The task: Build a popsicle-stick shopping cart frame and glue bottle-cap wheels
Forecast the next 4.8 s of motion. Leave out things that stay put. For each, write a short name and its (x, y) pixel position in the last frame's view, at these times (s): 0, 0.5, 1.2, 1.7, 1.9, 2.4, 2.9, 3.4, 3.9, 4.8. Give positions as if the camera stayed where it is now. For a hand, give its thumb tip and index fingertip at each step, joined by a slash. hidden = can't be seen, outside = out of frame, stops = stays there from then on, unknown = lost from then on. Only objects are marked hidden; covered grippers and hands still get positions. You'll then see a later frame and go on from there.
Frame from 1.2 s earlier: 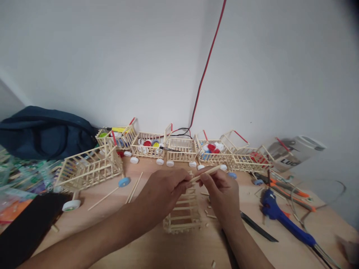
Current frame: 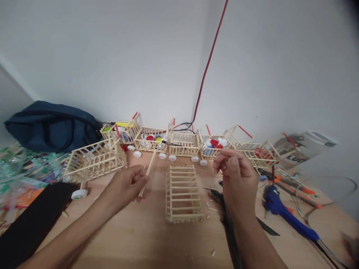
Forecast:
long wooden stick: (149, 170) (149, 181) (148, 186) (148, 186) (148, 186) hidden hidden hidden hidden hidden
white bottle cap: hidden hidden hidden hidden hidden (170, 164) (173, 168) (171, 173) (165, 166) (153, 158)
white bottle cap with green print: hidden hidden hidden (214, 134) (218, 136) (173, 167) (167, 168) (164, 181) (161, 177) (154, 170)
left hand: (152, 176)/(146, 185) (146, 187)/(140, 196) (149, 173)/(144, 181) (148, 172)/(143, 182) (150, 170)/(144, 182) (176, 169)/(180, 157) (170, 172)/(179, 159) (169, 171)/(177, 170) (163, 163)/(172, 163) (153, 153)/(158, 154)
right hand: (230, 157)/(221, 154) (266, 147)/(256, 144) (208, 141)/(210, 137) (214, 137)/(214, 140) (219, 137)/(216, 143) (175, 170)/(171, 163) (173, 173)/(169, 161) (169, 182)/(170, 166) (213, 141)/(212, 143) (206, 143)/(207, 139)

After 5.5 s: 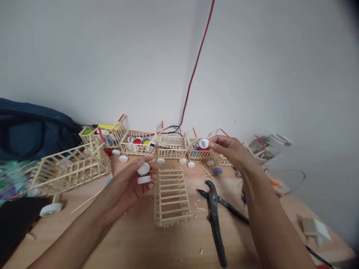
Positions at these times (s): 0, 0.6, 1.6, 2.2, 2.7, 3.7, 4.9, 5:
white bottle cap: (143, 169) (145, 178) (152, 184) hidden hidden hidden hidden hidden
white bottle cap with green print: (144, 179) (146, 191) (149, 197) (146, 183) (167, 178) hidden hidden hidden
white bottle cap with blue label: (204, 143) (154, 170) (159, 175) (145, 166) (134, 171) (136, 178) (149, 186) (147, 185)
left hand: (148, 162)/(153, 159) (154, 175)/(163, 158) (154, 176)/(168, 167) (143, 172)/(152, 161) (137, 175)/(142, 166) (147, 164)/(146, 173) (152, 170)/(159, 168) (150, 169)/(157, 170)
right hand: (207, 144)/(206, 148) (165, 170)/(161, 168) (167, 173)/(166, 166) (162, 172)/(162, 167) (167, 181)/(164, 184) (196, 143)/(200, 139) (165, 176)/(160, 177) (191, 146)/(187, 147)

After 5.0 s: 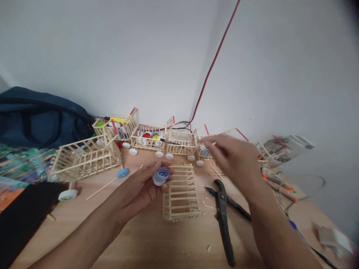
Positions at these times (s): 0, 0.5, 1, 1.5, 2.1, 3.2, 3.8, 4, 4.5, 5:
short wooden stick: hidden hidden hidden hidden hidden (211, 137) (184, 177) (175, 172) (180, 180) (180, 172)
translucent blue bottle cap with dark logo: (163, 174) (159, 171) (160, 172) (160, 171) (159, 171) (157, 172) (161, 182) (157, 179) (161, 183) (161, 186)
light blue bottle cap: hidden hidden hidden hidden hidden (214, 137) (183, 178) (173, 176) (176, 181) (173, 180)
left hand: (161, 164)/(168, 165) (159, 161)/(165, 165) (160, 162)/(166, 166) (160, 163)/(165, 166) (159, 163)/(165, 166) (159, 162)/(163, 167) (181, 188)/(180, 161) (177, 185)/(178, 167) (179, 188)/(181, 175) (178, 187)/(180, 179)
right hand: (205, 142)/(199, 143) (203, 142)/(205, 141) (200, 141)/(203, 138) (205, 139)/(206, 140) (203, 141)/(203, 142) (214, 134)/(219, 138) (190, 171)/(183, 174) (180, 172)/(171, 171) (179, 170)/(179, 171) (174, 177)/(180, 174)

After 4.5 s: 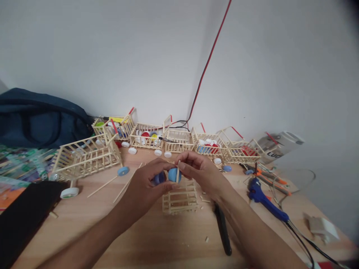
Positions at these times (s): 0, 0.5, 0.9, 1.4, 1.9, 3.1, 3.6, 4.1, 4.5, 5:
short wooden stick: (178, 174) (178, 166) (181, 162) (178, 157) (200, 161) (173, 166) hidden hidden hidden hidden
white bottle cap with blue label: hidden hidden hidden hidden (148, 183) hidden (150, 198) (144, 188) (142, 182) (136, 182)
translucent blue bottle cap with dark logo: (160, 178) (160, 180) (157, 175) (158, 175) (156, 172) (159, 191) (161, 190) (152, 176) (150, 171) (145, 172)
light blue bottle cap: (174, 175) (172, 174) (169, 168) (164, 160) (160, 158) (175, 174) (170, 176) (160, 163) (157, 158) (147, 158)
left hand: (178, 182)/(179, 170) (176, 181)/(178, 174) (173, 174)/(174, 167) (168, 166)/(168, 157) (164, 158)/(163, 164) (172, 171)/(171, 186) (175, 173)/(177, 180) (161, 157)/(165, 167) (153, 150)/(159, 164) (144, 150)/(152, 160)
right hand: (176, 164)/(177, 166) (172, 171)/(178, 168) (176, 159)/(183, 160) (184, 154)/(182, 151) (206, 155)/(198, 161) (174, 178)/(169, 176) (176, 173)/(165, 166) (280, 190)/(274, 182) (265, 202)/(266, 196) (263, 199)/(265, 194)

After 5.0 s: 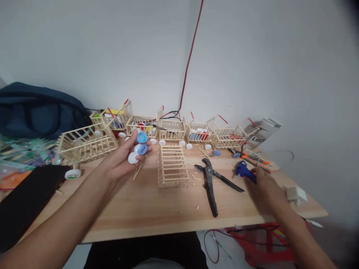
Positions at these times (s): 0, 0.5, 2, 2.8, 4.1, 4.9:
white bottle cap with blue label: (134, 158) (125, 158) (135, 173) stops
translucent blue bottle cap with dark logo: (141, 149) (132, 149) (143, 165) stops
light blue bottle cap: (142, 138) (135, 139) (152, 156) stops
blue hot glue gun: (245, 171) (307, 166) (186, 173) (182, 173) (178, 173) (177, 173)
left hand: (139, 131)/(146, 139) (129, 135)/(136, 141) (148, 149)/(158, 157) (150, 148)/(160, 156) (150, 151)/(158, 156) (149, 155)/(154, 159)
right hand: (247, 176)/(250, 172) (287, 170)/(285, 169) (170, 182)/(172, 183) (169, 179)/(170, 179) (167, 179)/(169, 180) (167, 181)/(168, 183)

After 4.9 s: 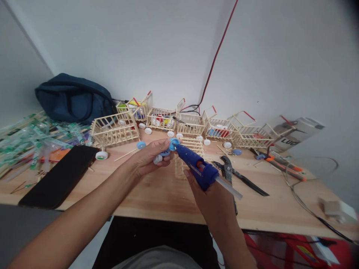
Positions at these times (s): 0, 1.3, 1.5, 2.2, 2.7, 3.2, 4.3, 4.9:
translucent blue bottle cap with dark logo: (165, 152) (163, 153) (163, 153) (163, 154) (163, 155) (163, 154) (161, 147) (161, 146)
left hand: (174, 142)/(175, 148) (171, 145)/(174, 150) (171, 145)/(174, 149) (170, 145)/(172, 151) (171, 146)/(171, 153) (171, 147)/(171, 152) stops

